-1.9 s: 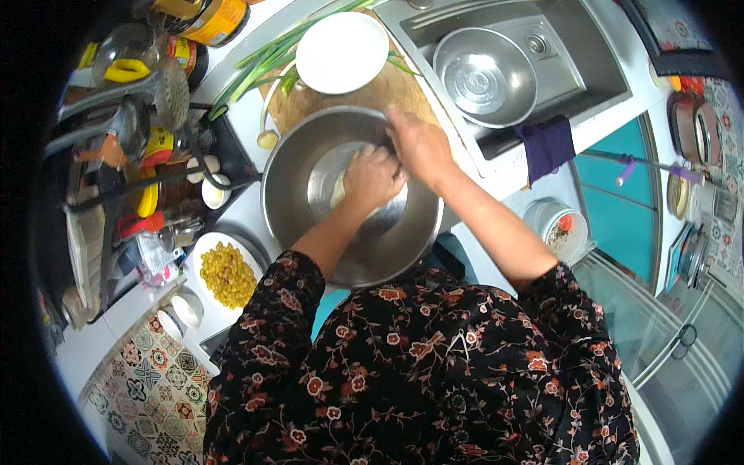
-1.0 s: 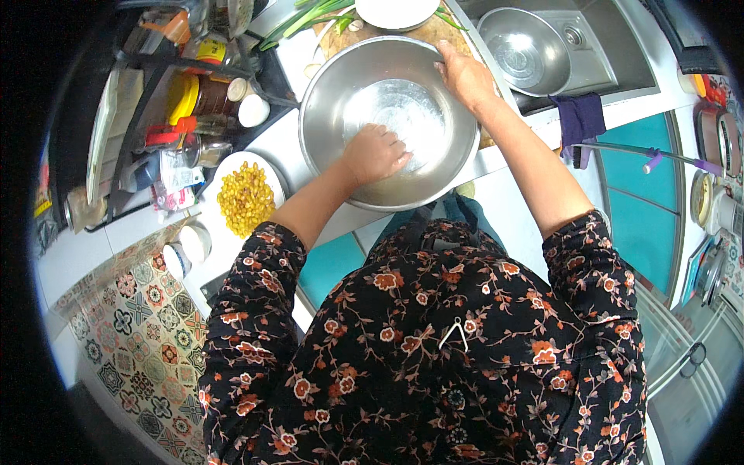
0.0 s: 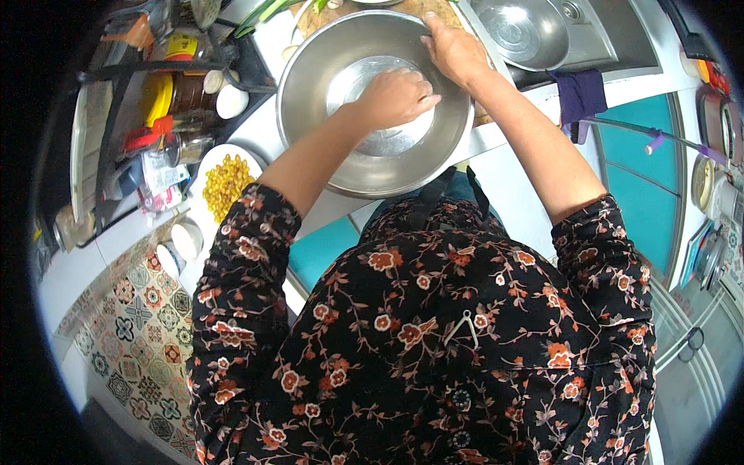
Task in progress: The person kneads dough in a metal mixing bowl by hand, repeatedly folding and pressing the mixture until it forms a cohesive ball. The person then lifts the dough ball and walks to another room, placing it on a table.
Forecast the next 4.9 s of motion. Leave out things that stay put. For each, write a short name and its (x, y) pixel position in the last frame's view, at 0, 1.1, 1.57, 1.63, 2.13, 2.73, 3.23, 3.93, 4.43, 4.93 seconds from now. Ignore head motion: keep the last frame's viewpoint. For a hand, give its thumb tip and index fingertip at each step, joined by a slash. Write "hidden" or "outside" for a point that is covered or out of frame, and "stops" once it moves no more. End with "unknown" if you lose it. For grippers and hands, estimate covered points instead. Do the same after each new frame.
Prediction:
white dough ball: (405, 95) (384, 97) (390, 118) (393, 129) (383, 141) (407, 101) (378, 98) (391, 115) (400, 99) (381, 121)
left hand: (433, 99)/(421, 92) (439, 104)/(432, 94) (415, 118)/(411, 104) (415, 129)/(413, 113) (411, 164)/(414, 146) (411, 60)/(422, 77) (392, 69)/(382, 67) (413, 70)/(404, 79) (423, 53)/(407, 62) (406, 105)/(394, 111)
right hand: (426, 38)/(430, 25) (429, 48)/(430, 36) (430, 30)/(432, 17) (429, 33)/(430, 20) (436, 49)/(437, 41) (423, 37)/(429, 24) (425, 34)/(429, 21) (430, 44)/(429, 38) (432, 31)/(436, 25) (418, 33)/(424, 24)

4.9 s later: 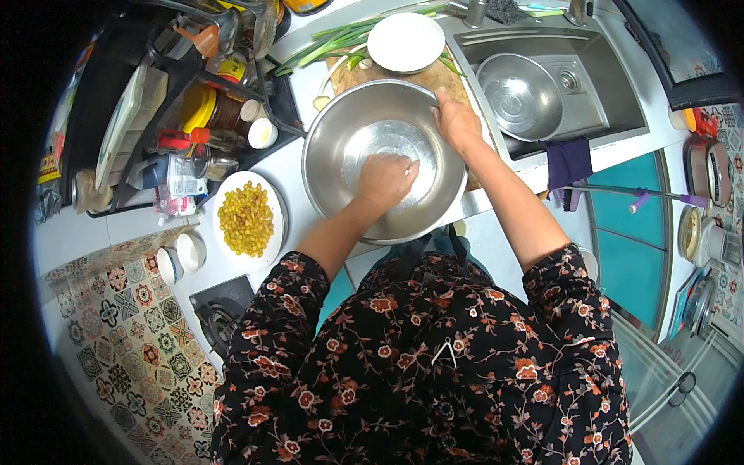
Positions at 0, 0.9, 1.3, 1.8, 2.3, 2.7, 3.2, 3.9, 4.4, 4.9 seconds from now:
large steel mixing bowl: (385, 162) (383, 162) (385, 161) (392, 159) (394, 158) (394, 160) (575, 121) (540, 96) (590, 131) (590, 131)
white dough ball: (395, 177) (412, 169) (392, 188) (401, 178) (425, 175) (422, 172) (361, 159) (462, 205) (526, 123) (580, 290)
left hand: (417, 167)/(406, 170) (432, 160)/(422, 156) (415, 198)/(414, 192) (431, 194)/(426, 193) (440, 198)/(447, 161) (420, 184)/(432, 153) (328, 132)/(379, 127) (448, 171)/(471, 178) (540, 110)/(533, 110) (578, 298)/(589, 282)
right hand: (435, 109)/(440, 102) (433, 102)/(437, 95) (431, 105)/(437, 93) (438, 118)/(443, 107) (445, 113)/(456, 96) (462, 143)/(470, 133) (602, 158)/(607, 158) (552, 112)/(561, 115) (549, 284)/(555, 282) (589, 297)/(587, 278)

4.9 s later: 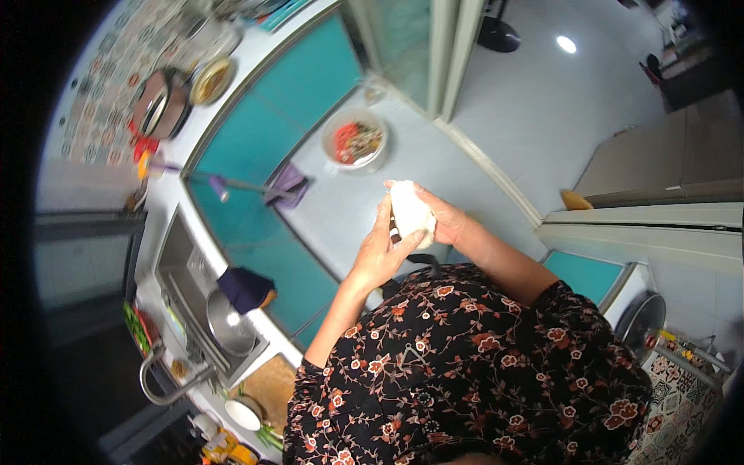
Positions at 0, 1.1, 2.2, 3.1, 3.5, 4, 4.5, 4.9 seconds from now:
white dough ball: (412, 214) (551, 109) (634, 53) (649, 29) (650, 28) (661, 36) (659, 25) (666, 28)
left hand: (419, 235)/(397, 198) (530, 52)/(533, 53) (592, 18)/(590, 20) (564, 5)/(564, 6) (586, 12)/(587, 12) (631, 13)/(629, 14) (603, 13)/(603, 12) (637, 7)/(636, 7)
right hand: (419, 190)/(395, 188) (577, 106)/(551, 92) (642, 52)/(630, 48) (653, 28)/(646, 25) (655, 30)/(648, 27) (666, 38)/(661, 34) (662, 26)/(657, 23) (669, 30)/(665, 27)

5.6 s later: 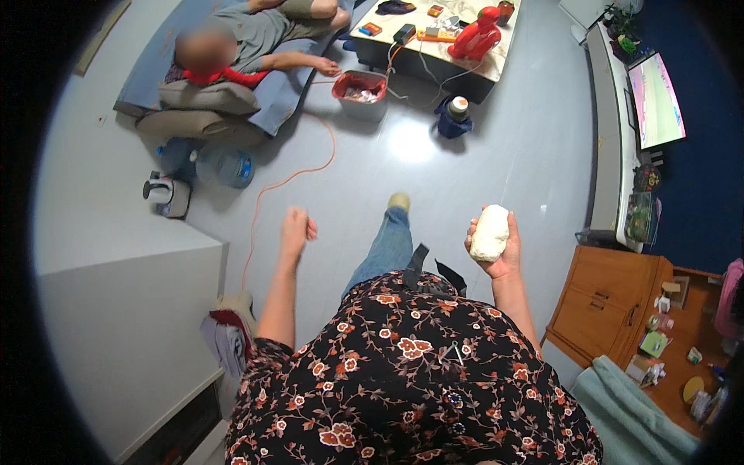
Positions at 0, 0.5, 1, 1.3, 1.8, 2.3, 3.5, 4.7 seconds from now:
white dough ball: (489, 232) (588, 176) (627, 115) (618, 66) (618, 39) outside outside outside
left hand: (306, 212)/(309, 219) (443, 103)/(440, 110) (436, 121)/(437, 136) (493, 162)/(489, 172) (531, 37)/(532, 45) (525, 13)/(523, 13) outside outside
right hand: (513, 216)/(488, 212) (600, 173)/(583, 162) (631, 117)/(620, 112) (622, 69)/(611, 65) (623, 40)/(614, 39) outside outside outside

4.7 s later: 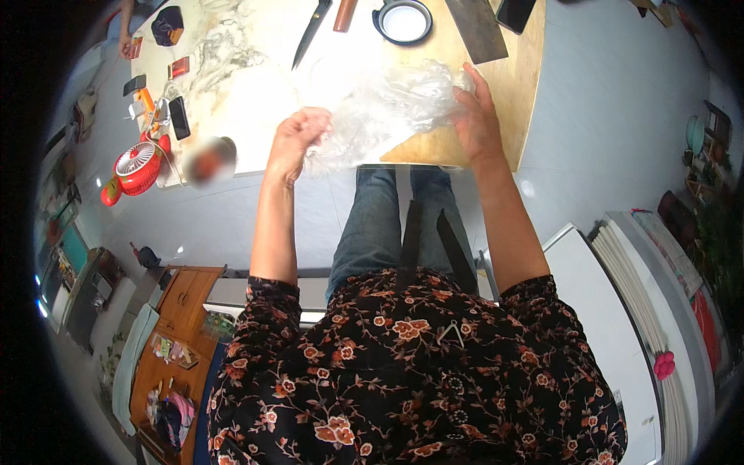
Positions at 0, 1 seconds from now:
clear plastic bag: (384, 112) (371, 187)
left hand: (318, 120)/(321, 113) (427, 110)/(427, 92)
right hand: (459, 89)/(464, 70) (458, 103)/(449, 114)

